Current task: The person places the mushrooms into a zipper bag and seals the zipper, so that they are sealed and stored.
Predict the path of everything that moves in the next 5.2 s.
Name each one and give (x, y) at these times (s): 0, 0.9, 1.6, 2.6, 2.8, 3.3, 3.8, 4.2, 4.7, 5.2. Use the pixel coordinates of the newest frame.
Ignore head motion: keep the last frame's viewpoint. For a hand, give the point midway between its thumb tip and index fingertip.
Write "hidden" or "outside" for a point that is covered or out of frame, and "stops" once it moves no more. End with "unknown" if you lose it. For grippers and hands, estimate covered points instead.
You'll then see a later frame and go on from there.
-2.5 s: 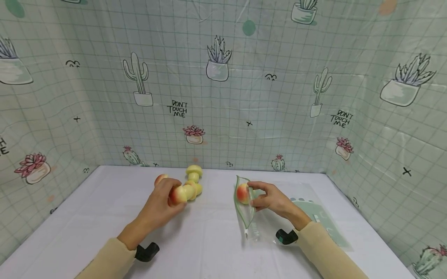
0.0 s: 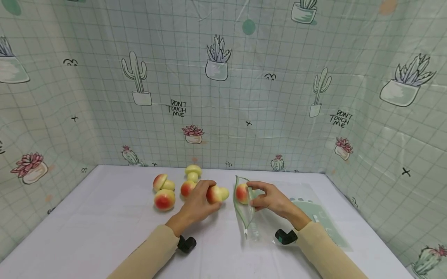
red-capped yellow toy mushroom: (217, 195) (224, 192) (225, 190) (233, 192) (235, 192) (237, 192) (239, 192) (240, 193) stops
red-capped yellow toy mushroom: (243, 193) (243, 193) (243, 193) (251, 194) (254, 193) (257, 193) stops
left hand: (219, 192) (226, 190) (228, 189) (236, 190) (238, 191) (241, 191) (243, 191) (244, 191) (241, 191) (245, 192)

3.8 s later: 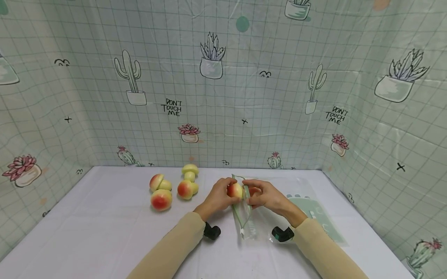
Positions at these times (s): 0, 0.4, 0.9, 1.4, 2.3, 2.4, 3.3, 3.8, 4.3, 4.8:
left hand: (240, 189) (241, 190) (238, 190) (241, 191) (240, 191) (240, 191) (239, 191) (232, 192) (226, 191) (217, 184)

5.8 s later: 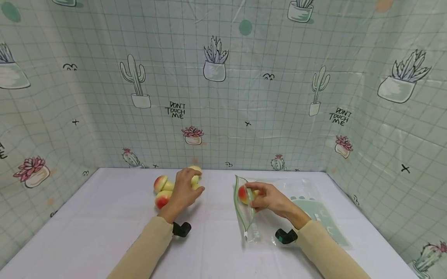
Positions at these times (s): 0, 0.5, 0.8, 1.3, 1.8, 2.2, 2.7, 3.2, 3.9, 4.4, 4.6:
red-capped yellow toy mushroom: (195, 188) (195, 189) (194, 189) (195, 189) (197, 190) (197, 190) (204, 190) (214, 190) (222, 190) (227, 190) (228, 191)
left hand: (205, 180) (201, 181) (199, 183) (198, 186) (201, 188) (201, 188) (208, 188) (216, 189) (224, 188) (228, 189) (230, 190)

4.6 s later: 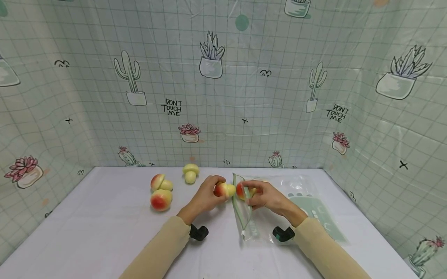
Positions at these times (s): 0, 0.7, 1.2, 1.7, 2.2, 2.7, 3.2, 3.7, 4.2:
red-capped yellow toy mushroom: (244, 191) (248, 191) (254, 190) (256, 190) stops
red-capped yellow toy mushroom: (225, 190) (228, 191) (230, 190) (233, 190) (235, 191) (235, 191) stops
left hand: (228, 188) (231, 188) (233, 188) (236, 188) (238, 189) stops

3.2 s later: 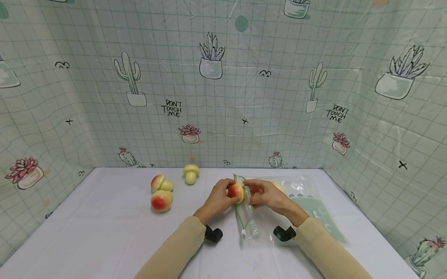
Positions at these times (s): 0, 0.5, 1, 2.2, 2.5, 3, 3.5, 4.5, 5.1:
left hand: (239, 189) (239, 190) (240, 190) (239, 191) (240, 190) (241, 191) (241, 191) (226, 198) (212, 200)

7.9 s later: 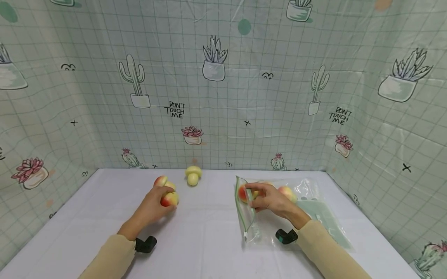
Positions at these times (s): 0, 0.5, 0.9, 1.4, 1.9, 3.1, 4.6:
red-capped yellow toy mushroom: (170, 199) (172, 200) (172, 200) (173, 199) (178, 200) (190, 203) (220, 207)
left hand: (177, 198) (178, 198) (177, 197) (177, 197) (182, 197) (194, 200) (223, 205)

